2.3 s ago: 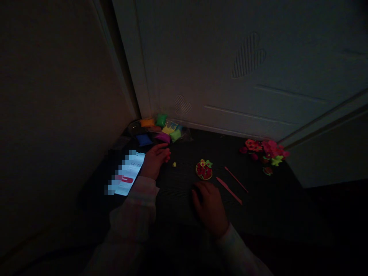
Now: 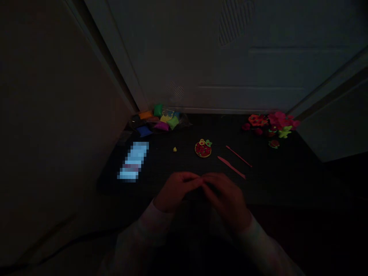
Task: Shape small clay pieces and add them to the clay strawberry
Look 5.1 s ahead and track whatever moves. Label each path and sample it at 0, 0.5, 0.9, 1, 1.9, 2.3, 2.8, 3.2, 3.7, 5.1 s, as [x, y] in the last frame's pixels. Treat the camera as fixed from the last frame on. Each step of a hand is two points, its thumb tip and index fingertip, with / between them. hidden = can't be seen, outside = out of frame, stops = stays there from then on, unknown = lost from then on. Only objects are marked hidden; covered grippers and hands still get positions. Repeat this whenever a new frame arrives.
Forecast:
red clay lump: [201, 180] [190, 174] [184, 168] [183, 167] [173, 157] [172, 157] stops
tiny red clay piece: hidden [207, 180] [206, 179] [208, 180] hidden hidden hidden hidden hidden [182, 183]
left hand: [202, 181]/[205, 183] [192, 168]/[194, 171] [181, 163]/[181, 161] [178, 162]/[179, 160] [175, 159]/[176, 154] [170, 152]/[192, 148] [162, 151]/[185, 142] [165, 150]/[188, 142] stops
right hand: [203, 187]/[199, 182] [210, 179]/[209, 180] [207, 178]/[207, 172] [208, 177]/[207, 177] [207, 172]/[203, 169] [187, 185]/[183, 183] [185, 202]/[178, 183] [186, 206]/[178, 183] [188, 204]/[181, 181] [189, 202]/[181, 184]

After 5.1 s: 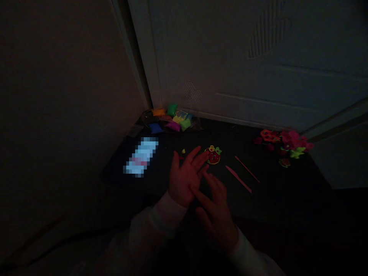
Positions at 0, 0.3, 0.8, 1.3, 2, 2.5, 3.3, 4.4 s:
left hand: [177, 151]/[201, 148] [181, 154]/[205, 151] [163, 154]/[181, 152] [162, 156]/[178, 155] stops
right hand: [195, 207]/[190, 187] [196, 197]/[192, 186] [211, 185]/[208, 181] [207, 196]/[206, 182] [206, 198]/[204, 183] [213, 191]/[212, 176] [208, 193]/[209, 177] [208, 191]/[208, 176]

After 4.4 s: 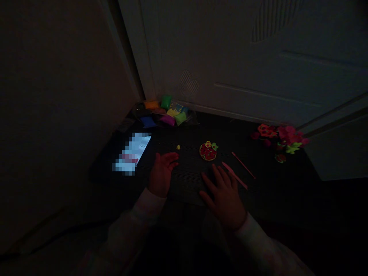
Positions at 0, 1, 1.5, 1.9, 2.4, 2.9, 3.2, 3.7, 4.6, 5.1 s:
right hand: [203, 189]/[203, 173] [205, 185]/[207, 169] [204, 185]/[206, 170] [203, 185]/[205, 170] [213, 184]/[210, 171] [203, 180]/[203, 179] [206, 189]/[205, 177] [203, 192]/[203, 176] [201, 193]/[203, 175] [208, 190]/[207, 174]

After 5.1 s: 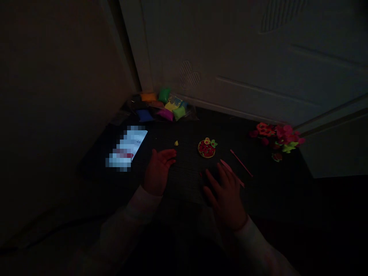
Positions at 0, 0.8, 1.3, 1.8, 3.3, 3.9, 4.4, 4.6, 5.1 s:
left hand: [154, 148]/[172, 151] [153, 148]/[171, 151] [152, 148]/[171, 151] [153, 148]/[172, 151] [154, 147]/[171, 152] [186, 162]/[187, 157] [203, 169]/[206, 166] [201, 171]/[203, 169] [198, 187]/[200, 182]
right hand: [205, 187]/[205, 172] [199, 188]/[201, 171] [196, 192]/[197, 173] [208, 186]/[207, 170] [202, 186]/[203, 170] [236, 177]/[218, 167] [223, 171]/[206, 170] [224, 173]/[209, 167] [206, 190]/[202, 177]

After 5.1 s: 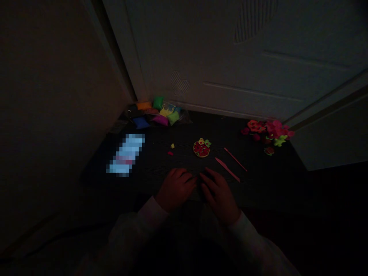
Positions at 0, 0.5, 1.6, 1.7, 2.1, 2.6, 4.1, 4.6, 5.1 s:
left hand: [195, 186]/[198, 181] [194, 189]/[196, 184] [194, 190]/[198, 181] [194, 190]/[198, 181] [194, 190]/[196, 184] [194, 190]/[196, 183] [195, 191]/[196, 183] [196, 191]/[197, 182] [194, 194]/[198, 181]
right hand: [203, 188]/[198, 175] [200, 190]/[195, 179] [201, 188]/[197, 176] [202, 185]/[197, 174] [198, 180]/[196, 178] [199, 178]/[197, 177] [204, 188]/[196, 178] stops

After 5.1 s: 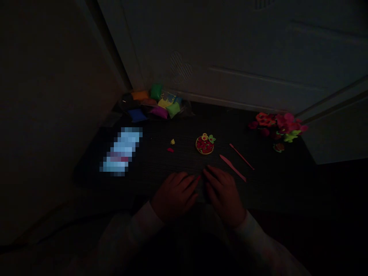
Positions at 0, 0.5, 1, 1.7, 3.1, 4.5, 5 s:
left hand: [196, 195]/[200, 181] [198, 196]/[201, 179] [195, 187]/[195, 178] [200, 180]/[200, 179] [199, 183]/[201, 173] stops

